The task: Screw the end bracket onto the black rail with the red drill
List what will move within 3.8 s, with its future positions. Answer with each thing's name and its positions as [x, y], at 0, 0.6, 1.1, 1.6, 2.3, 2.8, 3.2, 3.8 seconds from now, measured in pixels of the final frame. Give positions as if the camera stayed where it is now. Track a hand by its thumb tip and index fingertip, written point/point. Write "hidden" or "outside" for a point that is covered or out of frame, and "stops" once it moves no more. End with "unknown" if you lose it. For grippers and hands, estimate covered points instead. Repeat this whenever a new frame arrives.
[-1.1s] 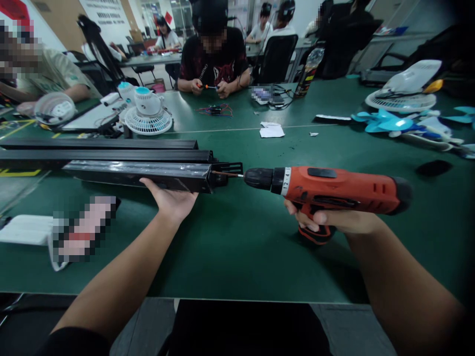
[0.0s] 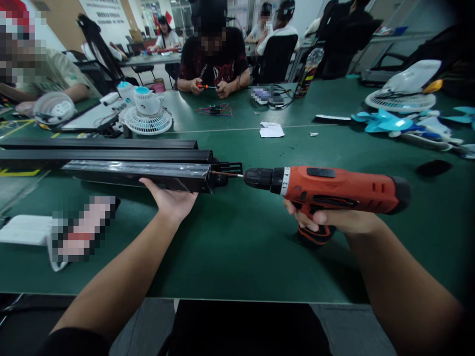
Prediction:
right hand: [310, 221]/[290, 208] [310, 221]/[290, 208] [308, 220]/[290, 210] [309, 221]/[290, 210] [310, 221]/[289, 208] [314, 225]/[283, 201] [310, 225]/[277, 198] [312, 224]/[289, 201]

